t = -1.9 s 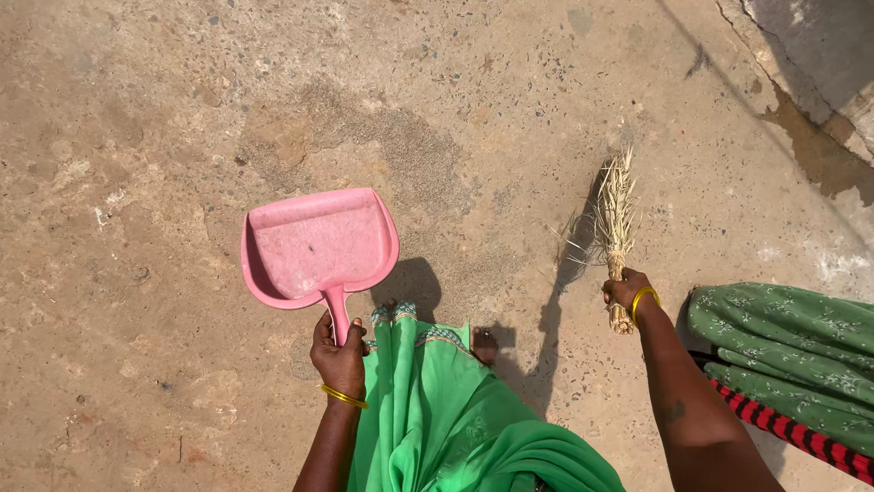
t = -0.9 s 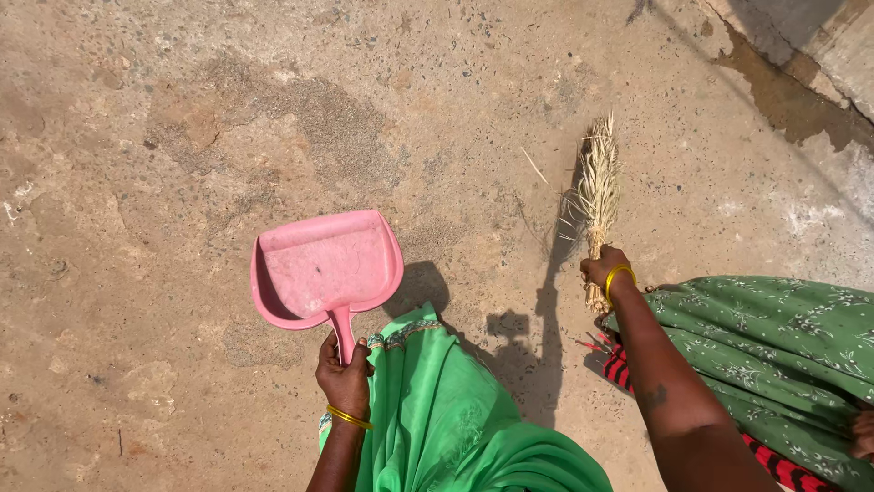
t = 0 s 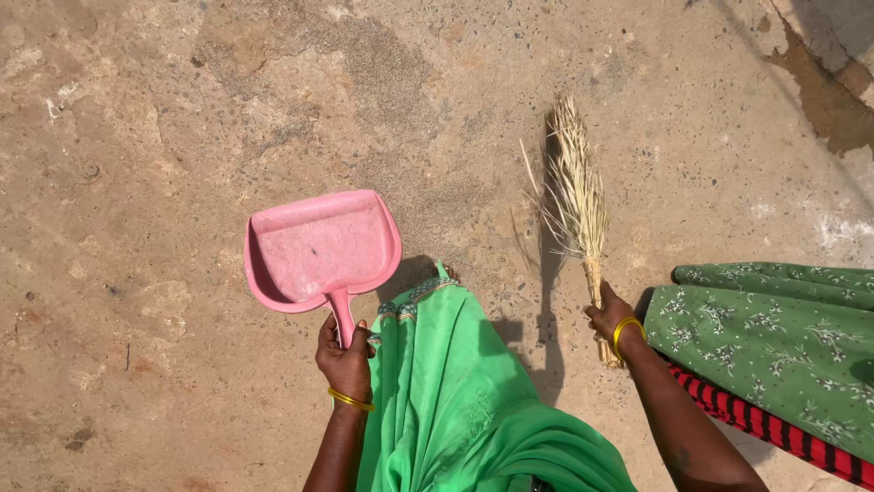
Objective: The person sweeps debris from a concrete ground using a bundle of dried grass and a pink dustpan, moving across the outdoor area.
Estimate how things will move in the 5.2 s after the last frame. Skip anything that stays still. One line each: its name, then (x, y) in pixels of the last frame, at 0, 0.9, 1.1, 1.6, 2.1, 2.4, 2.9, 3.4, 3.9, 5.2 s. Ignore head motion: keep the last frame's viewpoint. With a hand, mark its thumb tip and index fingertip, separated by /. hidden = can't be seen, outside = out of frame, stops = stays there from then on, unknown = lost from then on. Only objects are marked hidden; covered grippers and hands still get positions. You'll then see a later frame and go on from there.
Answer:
pink plastic dustpan: (324, 251) (341, 302) (372, 312) (449, 320) (478, 328) (494, 329) (501, 322) (476, 333) (475, 334) (437, 417)
dried grass broom: (583, 219) (512, 281) (639, 291) (508, 267) (680, 316) (643, 309) (598, 299) (686, 253) (544, 360) (607, 375)
left hand: (361, 324)/(341, 310) (378, 378)/(356, 360) (402, 384)/(382, 367) (475, 392)/(449, 372) (503, 399)/(483, 380) (516, 400)/(498, 383) (525, 395)/(503, 377) (507, 407)/(486, 388) (505, 411)/(483, 392) (461, 488)/(441, 468)
right hand: (585, 308)/(596, 282) (553, 390)/(558, 351) (625, 362)/(642, 340) (577, 357)/(564, 318) (674, 391)/(689, 363) (628, 389)/(636, 365) (644, 418)/(646, 378) (653, 302)/(661, 299) (580, 399)/(562, 363) (618, 478)/(627, 444)

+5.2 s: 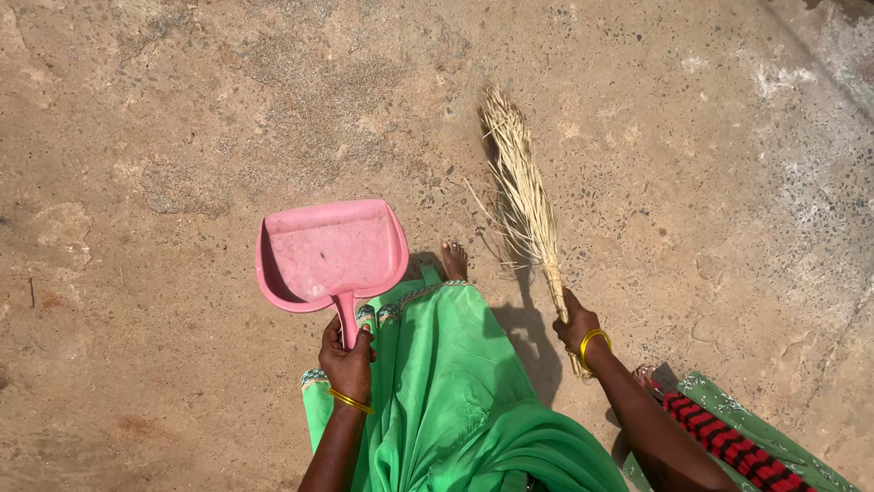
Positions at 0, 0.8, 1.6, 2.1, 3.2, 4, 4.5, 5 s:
pink plastic dustpan: (332, 257) (381, 254) (441, 270) (442, 277) (489, 306) (505, 288) (416, 252) (357, 215)
dried grass broom: (531, 219) (467, 297) (500, 318) (653, 241) (681, 318) (681, 275) (512, 299) (640, 186)
left hand: (366, 327)/(345, 314) (414, 332)/(391, 316) (470, 341)/(446, 325) (469, 351)/(443, 331) (501, 374)/(484, 356) (519, 354)/(504, 338) (450, 326)/(423, 307) (395, 279)/(371, 268)
right hand: (553, 321)/(561, 287) (524, 361)/(512, 323) (551, 383)/(540, 344) (645, 317)/(655, 293) (669, 372)/(674, 368) (683, 336)/(693, 342) (590, 353)/(574, 318) (635, 247)/(638, 248)

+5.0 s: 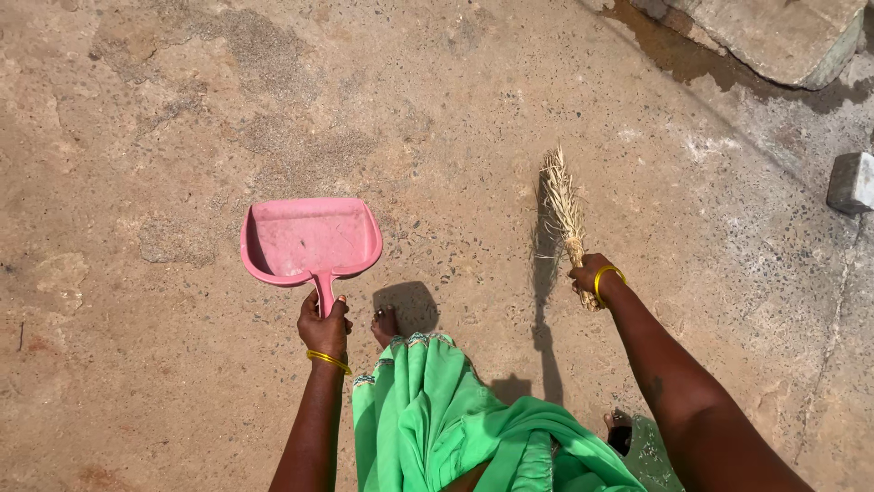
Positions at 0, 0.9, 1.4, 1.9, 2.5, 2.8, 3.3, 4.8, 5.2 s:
pink plastic dustpan: (311, 242) (316, 179) (333, 163) (362, 148) (386, 140) (396, 157) (417, 159) (337, 274) (347, 293)
dried grass broom: (567, 221) (553, 231) (434, 223) (601, 182) (480, 208) (619, 195) (475, 169) (519, 283) (530, 314)
left hand: (342, 297)/(323, 289) (336, 243)/(318, 232) (355, 228)/(336, 219) (384, 211)/(363, 203) (408, 204)/(388, 195) (416, 218)/(396, 208) (438, 220)/(418, 211) (357, 341)/(340, 327) (366, 360)/(348, 345)
right hand: (567, 275)/(572, 277) (553, 296)/(567, 284) (479, 270)/(477, 251) (594, 240)/(608, 230) (542, 264)/(529, 237) (617, 265)/(631, 251) (534, 261)/(525, 237) (553, 389)/(558, 353) (521, 392)/(531, 376)

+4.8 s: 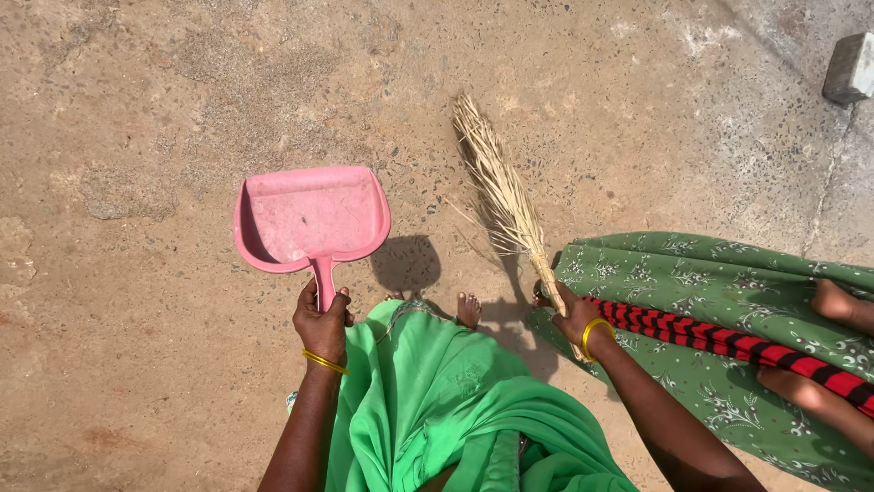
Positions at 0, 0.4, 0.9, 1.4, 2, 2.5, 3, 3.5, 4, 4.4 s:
pink plastic dustpan: (313, 221) (327, 240) (380, 239) (397, 279) (393, 281) (377, 278) (372, 283) (381, 292) (361, 302) (350, 309)
dried grass broom: (512, 212) (524, 243) (521, 222) (536, 232) (565, 241) (483, 264) (502, 243) (548, 233) (441, 319) (587, 208)
left hand: (345, 291)/(325, 278) (358, 309)/(337, 296) (407, 312)/(386, 296) (426, 343)/(405, 331) (426, 342)/(405, 329) (407, 343)/(385, 328) (402, 349)/(380, 334) (410, 358)/(389, 341) (396, 364)/(376, 352) (384, 368)/(365, 356)
right hand: (552, 316)/(556, 280) (519, 321)/(528, 305) (577, 327)/(577, 288) (549, 321)/(549, 299) (598, 338)/(602, 301) (521, 364)/(521, 325) (549, 345)/(549, 308) (542, 311)/(549, 290) (507, 373)/(487, 339) (580, 277)/(591, 255)

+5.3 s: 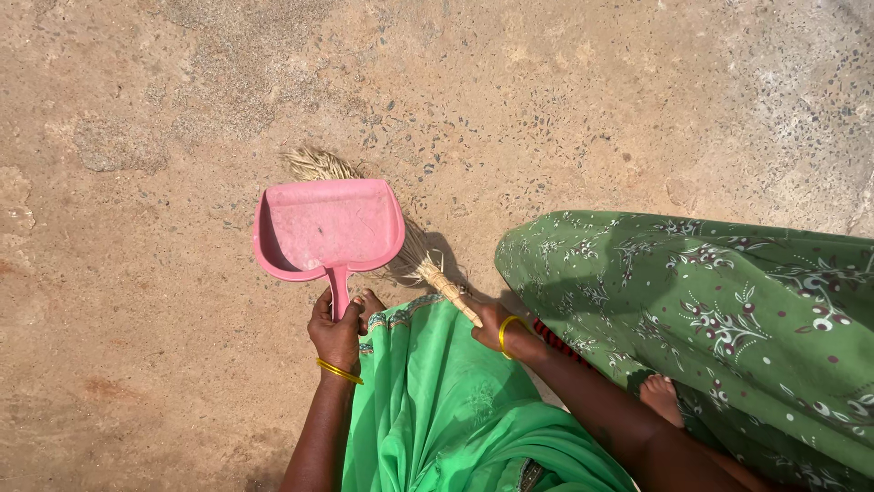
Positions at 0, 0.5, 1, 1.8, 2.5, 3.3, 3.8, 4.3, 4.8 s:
pink plastic dustpan: (329, 232) (339, 227) (335, 223) (320, 242) (313, 264) (157, 228) (169, 240) (99, 260) (101, 226)
dried grass broom: (412, 254) (559, 138) (420, 263) (604, 222) (475, 167) (302, 264) (445, 56) (243, 234) outside
left hand: (358, 300)/(339, 286) (366, 297)/(350, 283) (364, 296)/(346, 280) (351, 311)/(331, 299) (356, 318)/(343, 310) (214, 289)/(200, 281) (216, 296)/(204, 290) (168, 305)/(154, 300) (164, 267)/(153, 267)
right hand: (477, 330)/(463, 292) (550, 225)/(565, 200) (475, 322)/(458, 287) (591, 288)/(599, 281) (562, 275)/(553, 235) (380, 286)/(357, 263) (447, 134)/(468, 119) (309, 248)/(286, 226) (368, 41)/(377, 35)

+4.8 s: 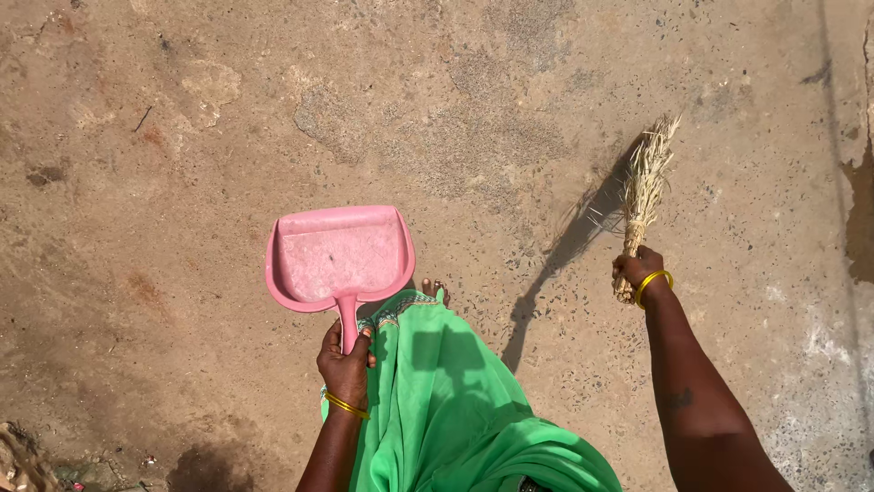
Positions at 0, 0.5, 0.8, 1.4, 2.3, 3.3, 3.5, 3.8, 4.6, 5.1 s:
pink plastic dustpan: (340, 260) (338, 224) (334, 197) (217, 208) (155, 231) (108, 258) (97, 251) (69, 219) (129, 230) (94, 179)
dried grass broom: (642, 198) (424, 242) (447, 156) (379, 115) (379, 25) outside (169, 36) (55, 114) outside outside
left hand: (367, 333)/(352, 318) (371, 296)/(354, 283) (366, 274)/(351, 261) (259, 272)/(243, 264) (197, 279)/(189, 273) (172, 285)/(164, 285) (161, 270)/(153, 273) (143, 235)/(133, 239) (181, 228)/(177, 237) (160, 192)/(151, 197)
right hand: (610, 261)/(616, 258) (476, 292)/(460, 260) (535, 293)/(525, 250) (413, 241)/(420, 202) (385, 110)/(393, 100) (302, 56)/(304, 62) (269, 143)/(257, 101) (214, 85)/(164, 67) (218, 79)/(195, 37) outside

